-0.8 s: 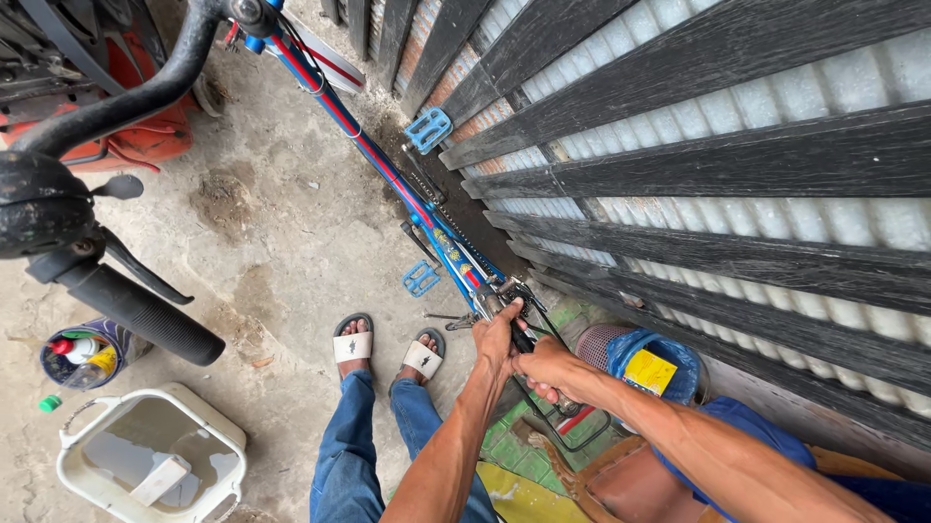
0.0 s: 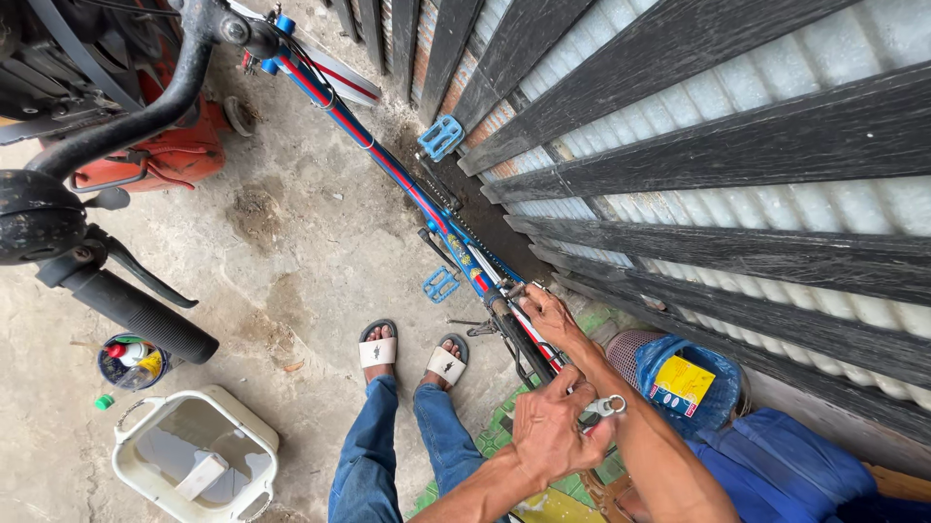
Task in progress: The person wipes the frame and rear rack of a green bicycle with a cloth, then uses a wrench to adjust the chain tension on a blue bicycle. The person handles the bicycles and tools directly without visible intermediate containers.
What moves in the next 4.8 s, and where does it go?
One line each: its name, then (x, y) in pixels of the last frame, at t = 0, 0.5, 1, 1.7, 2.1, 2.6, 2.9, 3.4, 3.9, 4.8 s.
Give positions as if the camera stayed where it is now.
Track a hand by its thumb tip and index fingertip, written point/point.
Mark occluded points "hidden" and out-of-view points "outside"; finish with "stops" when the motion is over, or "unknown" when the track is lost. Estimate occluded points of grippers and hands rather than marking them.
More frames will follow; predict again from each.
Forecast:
silver combination wrench: (596, 410) (591, 402) (590, 408) (574, 394) (560, 399) (558, 398) (529, 390) (507, 332) (501, 328) (500, 317)
left hand: (609, 423)/(594, 406) (586, 412)/(589, 394) (589, 413)/(588, 398) (591, 383)/(570, 393) (576, 420)/(577, 401) (573, 420)/(581, 400) (557, 374)/(537, 375) (530, 321)/(536, 339) (530, 312)/(530, 327) (525, 317)/(521, 343)
right hand: (512, 293)/(511, 287) (523, 295)/(530, 289) (512, 290)/(507, 278) (521, 287)/(520, 299) (524, 295)/(531, 295) (497, 266)/(499, 272) (548, 291)/(541, 287) (532, 376)/(545, 359) (529, 365)/(539, 344) (528, 370)/(533, 362)

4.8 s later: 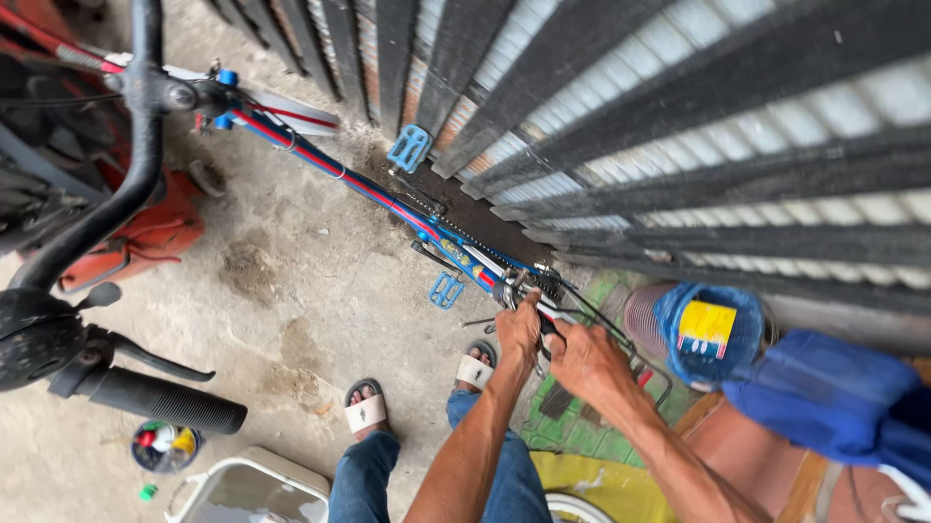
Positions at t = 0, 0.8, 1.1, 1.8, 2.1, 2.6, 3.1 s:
silver combination wrench: (511, 298) (488, 270) (483, 248) (492, 233) (489, 233) (491, 232) (477, 231)
left hand: (535, 291)/(538, 317) (509, 258)/(504, 272) (507, 240)/(503, 257) (515, 230)/(502, 246) (511, 229)/(502, 249) (513, 228)/(501, 246) (496, 221)/(497, 249)
right hand: (552, 340)/(554, 332) (560, 349)/(556, 316) (578, 348)/(556, 309) (710, 385)/(677, 315) (708, 386)/(680, 310) (712, 374)/(650, 301) (698, 371)/(622, 293)

